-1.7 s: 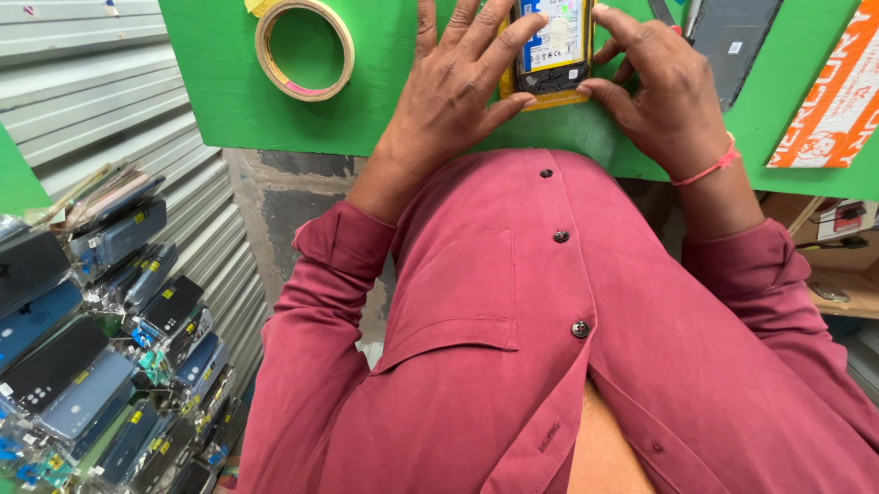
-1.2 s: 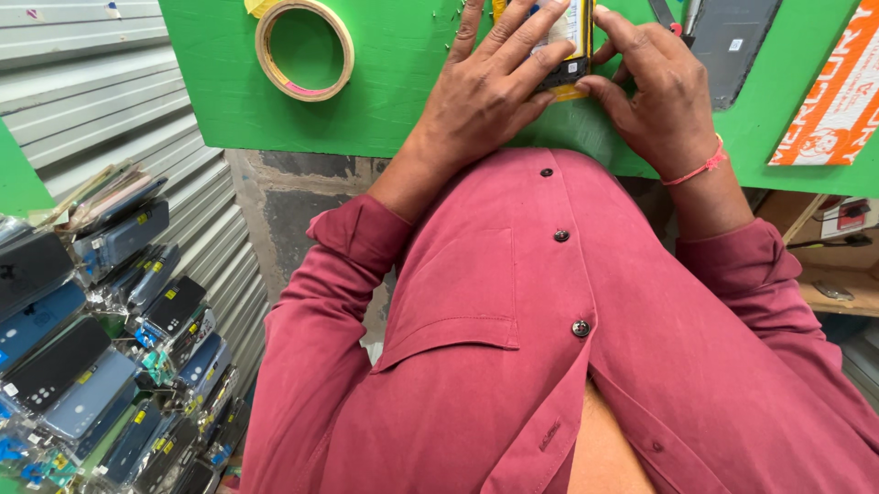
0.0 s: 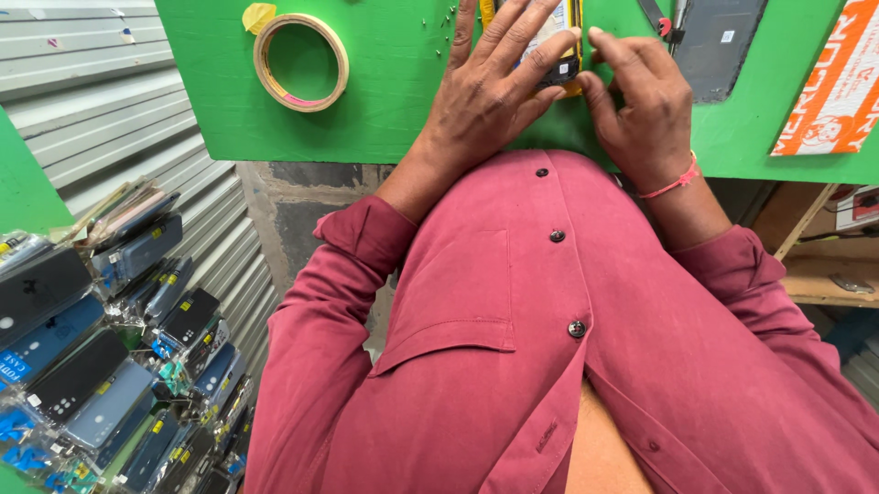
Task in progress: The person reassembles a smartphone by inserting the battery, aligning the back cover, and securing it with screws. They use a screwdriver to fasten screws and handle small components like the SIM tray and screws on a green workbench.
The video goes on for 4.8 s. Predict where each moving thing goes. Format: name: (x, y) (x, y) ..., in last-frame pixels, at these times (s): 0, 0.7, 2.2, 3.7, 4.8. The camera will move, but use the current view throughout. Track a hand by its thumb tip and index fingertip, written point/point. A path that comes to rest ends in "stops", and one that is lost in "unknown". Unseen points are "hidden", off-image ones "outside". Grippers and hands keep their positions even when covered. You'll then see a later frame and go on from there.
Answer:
black smartphone with exposed battery: (552, 30) (539, 25) (549, 35) (546, 22) (583, 26)
yellow Meetoo packet: (571, 88) (571, 88) (571, 88) (508, 75) (522, 65)
small piece of masking tape: (544, 36) (544, 36) hidden (555, 21) (587, 48)
left hand: (553, 85)/(568, 25) outside (553, 70)/outside outside (513, 29)/outside
right hand: (587, 74)/(594, 38) (572, 75)/(582, 27) (576, 80)/(585, 9) (567, 80)/(589, 1) (610, 29)/(601, 13)

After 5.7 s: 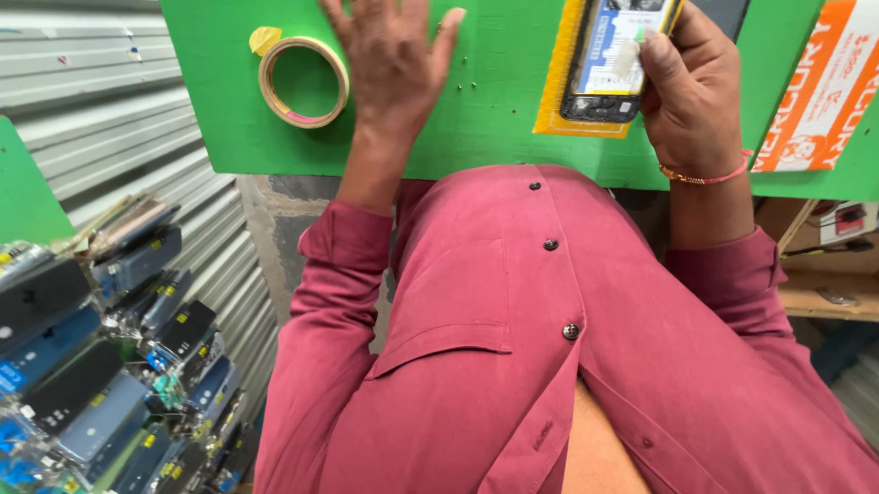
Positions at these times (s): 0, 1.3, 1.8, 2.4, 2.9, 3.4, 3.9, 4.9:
black smartphone with exposed battery: (617, 41) (553, 28) (560, 29) (562, 26) (577, 38) (590, 46) (574, 30) (594, 32)
yellow Meetoo packet: (559, 69) (558, 123) (564, 127) (567, 139) (567, 153) (575, 157) (560, 134) (569, 126)
small piece of masking tape: (625, 60) (564, 51) (570, 59) (570, 69) (580, 91) (590, 95) (578, 66) (601, 42)
left hand: (458, 10)/outside (542, 39)/(531, 14) (550, 47)/(539, 21) (553, 58)/(544, 18) (567, 76)/(564, 22) (580, 82)/(579, 41) (568, 54)/(558, 26) (539, 86)/(543, 16)
right hand: (655, 42)/(637, 22) (620, 95)/(613, 18) (622, 68)/(614, 38) (627, 57)/(612, 45) (655, 31)/(633, 41) outside/(645, 25) (590, 106)/(581, 79) (627, 88)/(596, 68)

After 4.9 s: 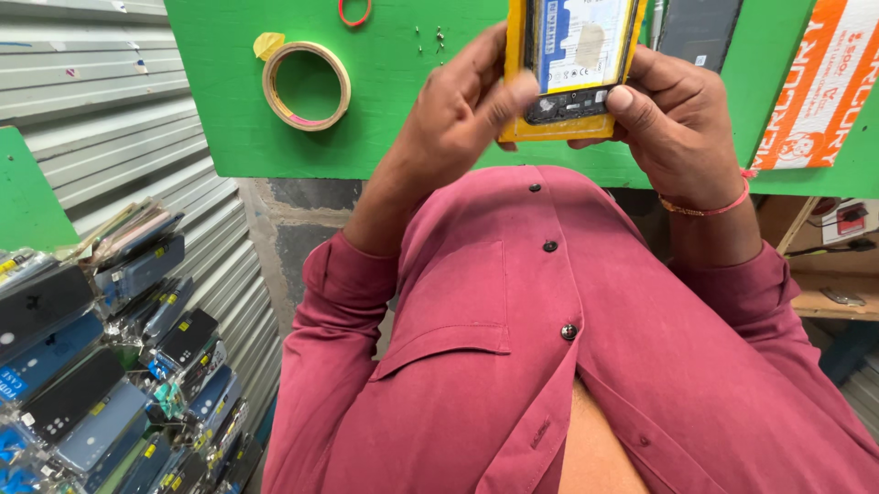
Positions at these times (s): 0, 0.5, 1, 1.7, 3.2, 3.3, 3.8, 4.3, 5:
black smartphone with exposed battery: (582, 36) (581, 31) (574, 32) (519, 66) (498, 37) (497, 37) (502, 37) (498, 38) (490, 47)
yellow Meetoo packet: (560, 129) (566, 126) (567, 128) (523, 161) (453, 63) (453, 63) (462, 61) (456, 62) (501, 134)
small piece of masking tape: (589, 45) (587, 38) (580, 51) (533, 103) (521, 68) (521, 68) (524, 66) (518, 69) (535, 101)
left hand: (529, 90)/(531, 22) (530, 110)/(536, 37) (534, 125)/(542, 49) (499, 100)/(507, 54) (492, 78)/(480, 48) (493, 75)/(480, 48) (501, 78)/(481, 41) (495, 75)/(481, 45) (477, 63)/(467, 36)
right hand: (617, 90)/(586, 70) (616, 83)/(583, 67) (609, 88)/(576, 59) (561, 99)/(544, 76) (546, 75)/(548, 55) (541, 77)/(539, 74) (537, 65)/(546, 61) (548, 58)/(563, 49) (547, 94)/(567, 90)

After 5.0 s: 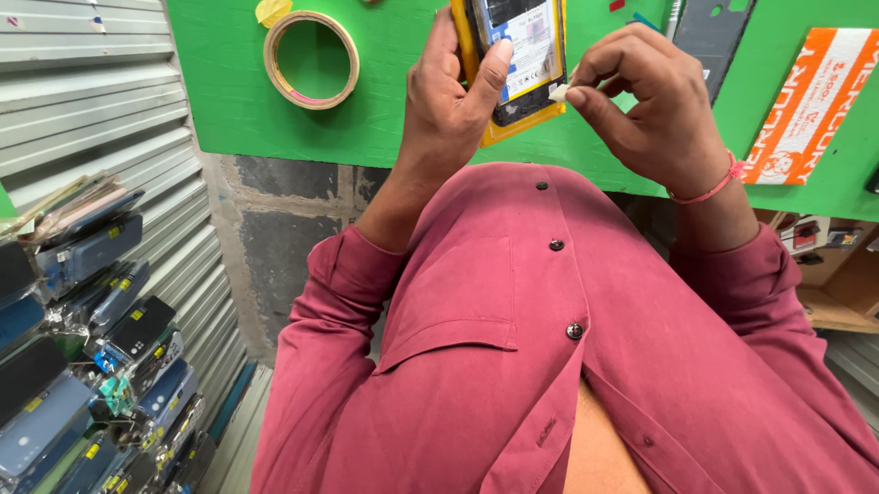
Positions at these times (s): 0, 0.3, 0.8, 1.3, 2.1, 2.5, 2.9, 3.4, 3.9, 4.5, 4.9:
black smartphone with exposed battery: (521, 33) (524, 38) (525, 42) (526, 42) (537, 38) (539, 33) (534, 29) (569, 42) (568, 48) (580, 63) (600, 68)
yellow Meetoo packet: (522, 123) (524, 132) (522, 135) (523, 135) (540, 133) (538, 128) (543, 128) (518, 40) (647, 29) (683, 22) (700, 38)
small piece of masking tape: (558, 93) (555, 97) (551, 99) (548, 93) (561, 84) (562, 82) (564, 85) (575, 125) (570, 126) (568, 120) (576, 122)
left hand: (507, 47)/(497, 19) (508, 49)/(501, 23) (508, 51)/(507, 11) (513, 52)/(509, 11) (522, 49)/(519, 20) (515, 43)/(515, 21) (515, 45)/(515, 14) (547, 88)/(547, 42) outside (572, 28)/(578, 3) (592, 15)/(603, 18)
right hand: (570, 87)/(590, 85) (569, 92)/(586, 82) (557, 93)/(582, 84) (548, 92)/(579, 79) (566, 82)/(602, 31) (561, 99)/(596, 20) (579, 89)/(589, 20) (600, 62)/(591, 30) (592, 79)/(597, 43) (635, 53)/outside (642, 48)/(642, 23)

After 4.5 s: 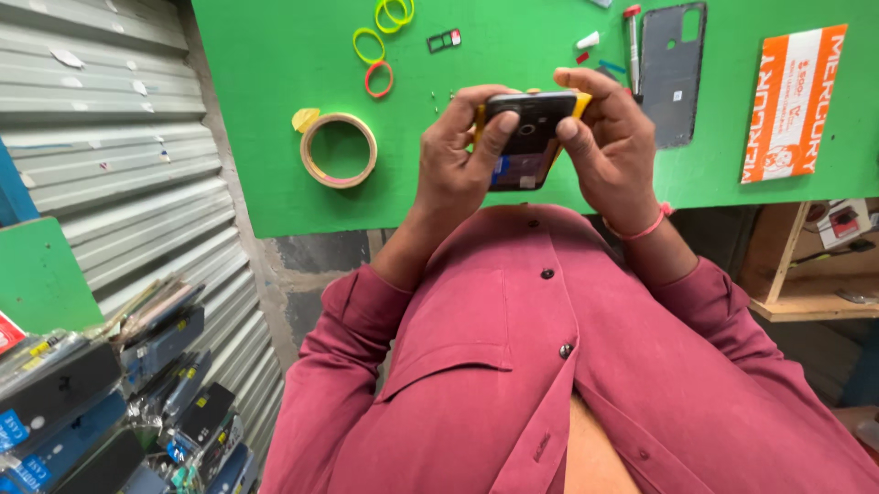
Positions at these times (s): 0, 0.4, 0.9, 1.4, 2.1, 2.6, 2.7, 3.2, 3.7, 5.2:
black smartphone with exposed battery: (526, 137) (543, 137) (551, 123) (537, 102) (556, 107) (595, 174) (605, 199) (584, 201) (564, 163) (553, 156)
yellow Meetoo packet: (580, 106) (598, 114) (512, 101) (495, 97) (498, 116) (589, 117) stops
small piece of masking tape: (527, 181) (535, 181) (546, 179) (551, 159) (568, 160) hidden hidden hidden hidden hidden
left hand: (510, 115)/(513, 95) (522, 105)/(535, 102) (536, 116)/(535, 99) (521, 93)/(527, 78) (476, 90)/(496, 79) (576, 178)/(604, 83) (570, 201)/(599, 156) (566, 210)/(596, 184) (547, 181)/(565, 147) (564, 162)/(569, 131)
right hand: (565, 123)/(566, 80) (572, 116)/(570, 97) (605, 86)/(600, 48) (556, 124)/(558, 95) (581, 115)/(572, 99) (604, 138)/(557, 138) (593, 163)/(580, 185) (572, 167)/(543, 202) (606, 178)/(607, 138) (562, 181)/(585, 144)

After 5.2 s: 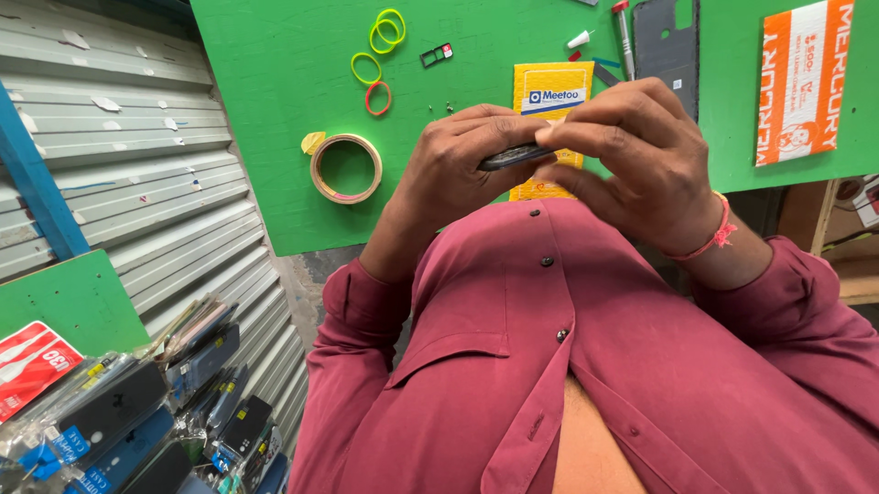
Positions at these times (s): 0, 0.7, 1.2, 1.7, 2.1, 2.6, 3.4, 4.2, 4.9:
black smartphone with exposed battery: (529, 154) (539, 145) (520, 154) (517, 151) (526, 159) (517, 155) (508, 156) (507, 161) (534, 131)
left hand: (544, 158)/(543, 128) (522, 166)/(525, 135) (517, 174)/(514, 139) (509, 173)/(501, 139) (511, 184)/(508, 149) (506, 175)/(501, 142) (501, 172)/(496, 145) (511, 179)/(507, 146) (483, 173)/(477, 119)
right hand: (539, 178)/(552, 141) (569, 159)/(591, 106) (579, 145)/(597, 125) (599, 135)/(625, 116) (591, 154)/(635, 116) (596, 154)/(627, 130) (585, 158)/(607, 124) (568, 159)/(572, 139) (601, 128)/(608, 99)

